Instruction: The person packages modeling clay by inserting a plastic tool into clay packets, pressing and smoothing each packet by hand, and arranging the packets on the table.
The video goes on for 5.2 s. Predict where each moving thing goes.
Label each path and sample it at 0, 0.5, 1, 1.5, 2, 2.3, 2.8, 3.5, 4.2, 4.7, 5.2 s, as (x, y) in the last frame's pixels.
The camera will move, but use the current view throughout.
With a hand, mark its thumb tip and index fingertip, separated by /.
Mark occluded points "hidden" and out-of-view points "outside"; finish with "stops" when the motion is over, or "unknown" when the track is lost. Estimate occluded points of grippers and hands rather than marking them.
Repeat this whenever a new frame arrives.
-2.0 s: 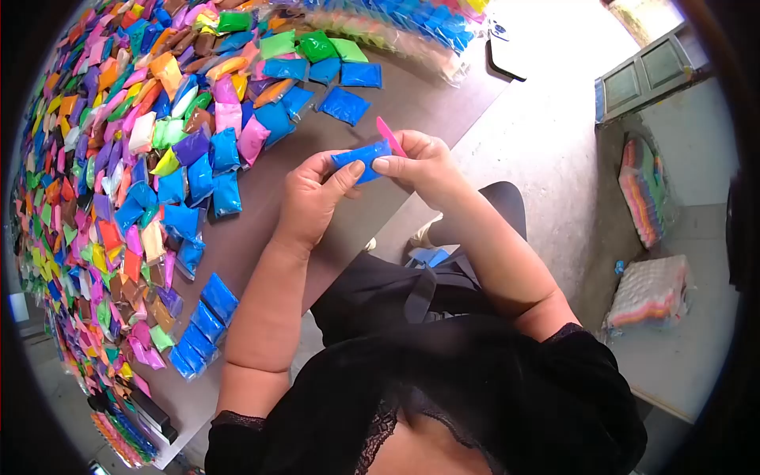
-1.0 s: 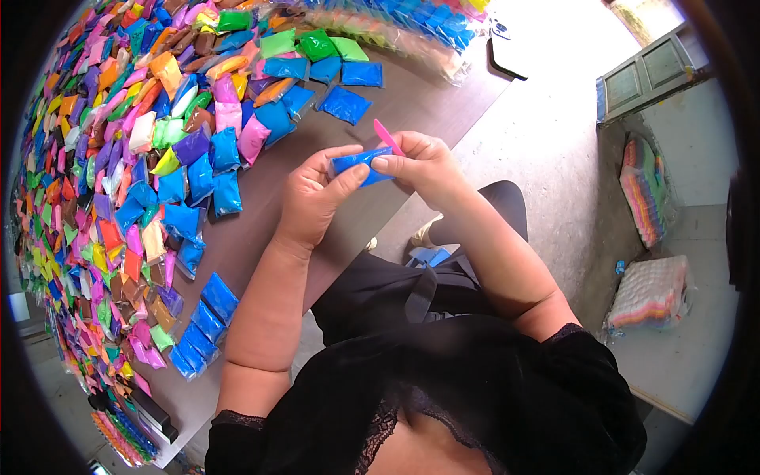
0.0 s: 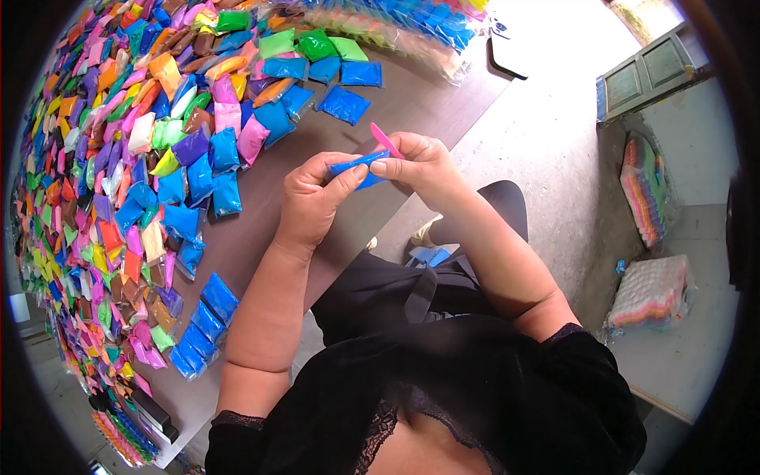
blue clay packet: (362, 166) (365, 171) (350, 172) (352, 169) (349, 174) (349, 171) (356, 167) (354, 172) (352, 164) (355, 165) (337, 159)
pink plastic clay tool: (386, 141) (385, 136) (380, 147) (393, 132) (388, 142) (390, 140) (388, 141) (389, 140) (392, 137) (391, 139) (375, 161)
left hand: (361, 171)/(362, 162) (358, 169)/(360, 161) (321, 146)/(343, 142) (362, 172)/(361, 162) (366, 178)/(362, 169) (362, 169)/(360, 160) (354, 164)/(355, 149) (345, 157)/(355, 155) (357, 165)/(360, 156) (353, 165)/(352, 152) (346, 162)/(354, 140)
right hand: (371, 166)/(373, 161) (378, 157)/(376, 160) (370, 170)/(371, 173) (375, 155)/(372, 149) (372, 161)/(372, 160) (375, 159)/(373, 160) (376, 158)/(373, 155) (374, 162)/(377, 163) (377, 159)/(376, 157) (378, 164)/(379, 164) (367, 180)/(371, 179)

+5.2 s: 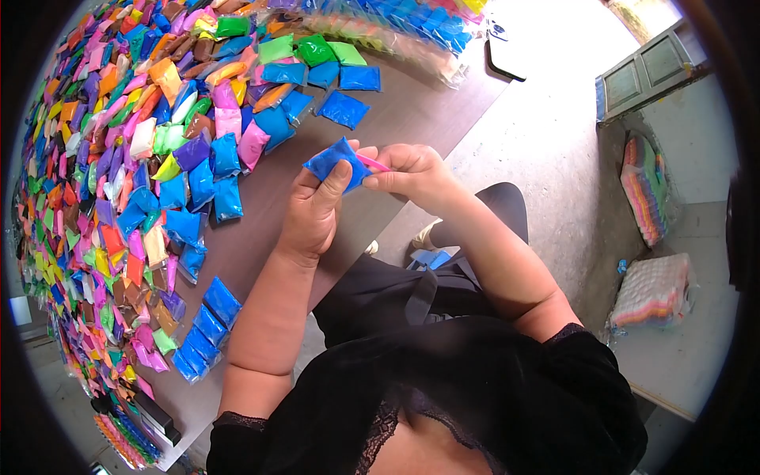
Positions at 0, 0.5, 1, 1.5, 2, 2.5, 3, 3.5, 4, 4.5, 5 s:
blue clay packet: (336, 163) (340, 163) (368, 168) (357, 165) (357, 161) (359, 162) (359, 160) (358, 163) (358, 174) stops
pink plastic clay tool: (374, 164) (376, 163) (417, 118) (363, 156) (370, 143) (362, 148) (364, 142) (375, 125) (480, 132) (407, 157) (368, 147)
left hand: (345, 166)/(353, 144) (323, 153)/(346, 134) (375, 198)/(357, 141) (353, 192)/(358, 166) (352, 194)/(356, 165) (353, 196)/(357, 165) (353, 195)/(357, 165) (353, 196)/(357, 167) (366, 202)/(352, 154) (353, 201)/(353, 176) (335, 192)/(350, 177)
right hand: (366, 183)/(370, 182) (367, 185)/(369, 181) (414, 132)/(410, 128) (382, 159)/(381, 152) (383, 147)/(386, 144) (378, 149)/(383, 147) (377, 146)/(382, 144) (389, 134)/(393, 132) (479, 142)/(482, 135) (423, 165)/(422, 160) (381, 153)/(382, 150)

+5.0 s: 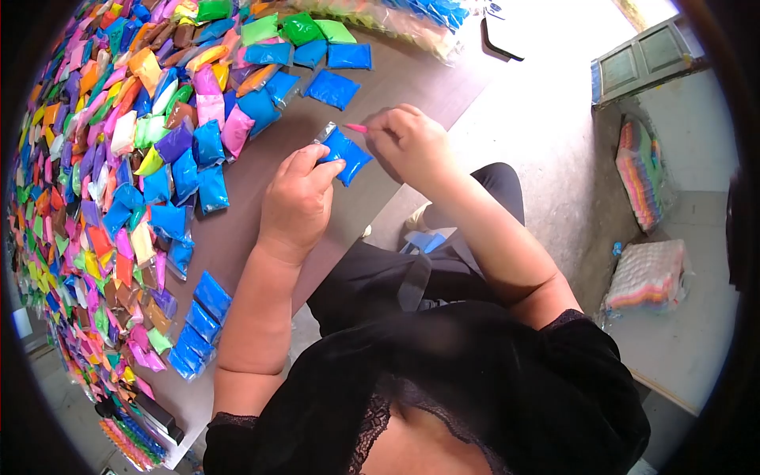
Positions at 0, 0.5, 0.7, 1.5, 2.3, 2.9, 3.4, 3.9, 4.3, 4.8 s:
pink plastic clay tool: (359, 128) (367, 120) (349, 148) (372, 149) (360, 109) (376, 135) (346, 148) (361, 116) (344, 148) (353, 138)
left hand: (325, 177)/(341, 161) (331, 180)/(346, 162) (337, 180)/(349, 163) (351, 186)/(352, 162) (351, 188)/(352, 165) (333, 164)/(323, 138) (341, 178)/(342, 157) (341, 176)/(335, 154) (336, 179)/(343, 161) (346, 183)/(346, 163)
right hand: (373, 134)/(375, 130) (379, 131)/(380, 124) (366, 149)/(369, 142) (386, 154)/(389, 151) (373, 115)/(376, 114) (390, 144)/(392, 137) (360, 152)/(363, 147) (377, 122)/(378, 119) (364, 150)/(362, 144) (373, 140)/(370, 137)

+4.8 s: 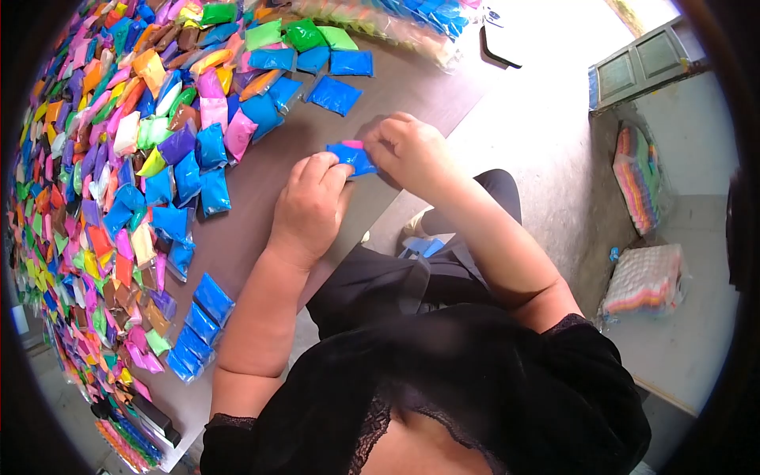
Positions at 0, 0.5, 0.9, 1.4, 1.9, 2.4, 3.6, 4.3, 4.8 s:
blue clay packet: (353, 160) (353, 150) (353, 155) (360, 152) (353, 135) (358, 139) (325, 138) (344, 152) (347, 145)
pink plastic clay tool: (354, 144) (356, 142) (354, 147) (376, 125) (399, 106) (395, 111) (387, 113) (386, 125) (388, 119)
left hand: (347, 187)/(348, 168) (354, 190)/(360, 167) (360, 194)/(360, 166) (363, 194)/(362, 166) (365, 151)/(353, 124) (365, 152)/(357, 125) (334, 137)/(342, 123) (365, 149)/(361, 141) (349, 144)/(350, 130)
right hand: (374, 145)/(371, 143) (373, 143)/(375, 138) (372, 151)/(373, 148) (383, 130)/(386, 128) (392, 112)/(394, 105) (371, 134)/(365, 131) (363, 132)/(365, 131) (368, 144)/(366, 139) (371, 138)/(368, 134)

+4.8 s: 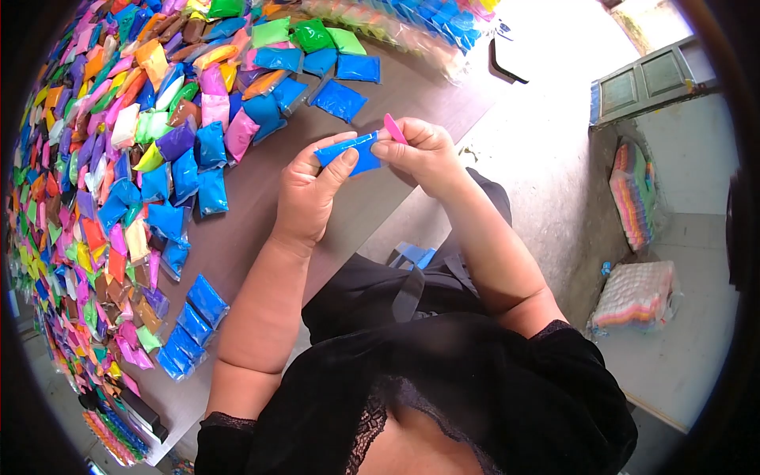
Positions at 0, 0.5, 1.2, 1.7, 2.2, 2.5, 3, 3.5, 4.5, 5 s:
blue clay packet: (351, 154) (349, 141) (318, 161) (323, 152) (322, 152) (322, 149) (329, 146) (320, 147) (341, 125) (339, 127)
pink plastic clay tool: (394, 129) (398, 120) (358, 160) (364, 154) (364, 156) (362, 161) (366, 156) (381, 145) (398, 133) (394, 136)
left hand: (353, 154)/(355, 139) (314, 135)/(336, 116) (318, 142)/(336, 127) (275, 134)/(333, 111) (311, 136)/(330, 122) (326, 142)/(340, 123) (302, 135)/(326, 114) (327, 142)/(338, 123) (351, 160)/(355, 161) (335, 146)/(350, 142)
right hand: (376, 148)/(373, 143) (376, 141)/(377, 142) (345, 182)/(344, 177) (344, 174)/(350, 179) (345, 176)/(351, 182) (344, 182)/(354, 183) (344, 180)/(349, 180) (357, 162)/(349, 156) (375, 146)/(367, 150) (370, 150)/(365, 153)

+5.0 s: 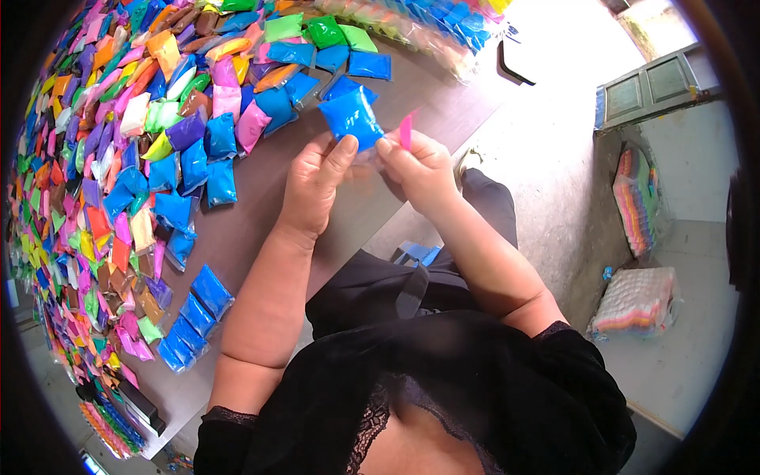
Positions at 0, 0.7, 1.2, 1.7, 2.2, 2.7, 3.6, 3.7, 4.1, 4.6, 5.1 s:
blue clay packet: (351, 121) (357, 141) (388, 145) (385, 144) (390, 145) (385, 159) (384, 151) (381, 143) (389, 168) (416, 182) (443, 204)
pink plastic clay tool: (405, 132) (408, 111) (411, 119) (389, 139) (395, 125) (400, 113) (428, 112) (435, 126) (424, 156) (449, 179) (495, 196)
left hand: (347, 139)/(361, 137) (369, 159)/(363, 136) (380, 179)/(388, 152) (378, 172)/(389, 150) (378, 171)/(391, 150) (353, 168)/(373, 153) (376, 174)/(386, 142) (371, 166)/(377, 135) (410, 178)/(397, 136) (366, 145)/(408, 137) (469, 217)/(449, 176)
right hand: (381, 144)/(375, 148) (389, 131)/(379, 121) (425, 124)/(421, 125) (405, 143)/(408, 139) (406, 131)/(409, 131) (415, 123)/(415, 120) (413, 126)/(415, 110) (418, 139)/(417, 119) (412, 172)/(411, 175) (428, 199)/(432, 206) (484, 208)/(476, 208)

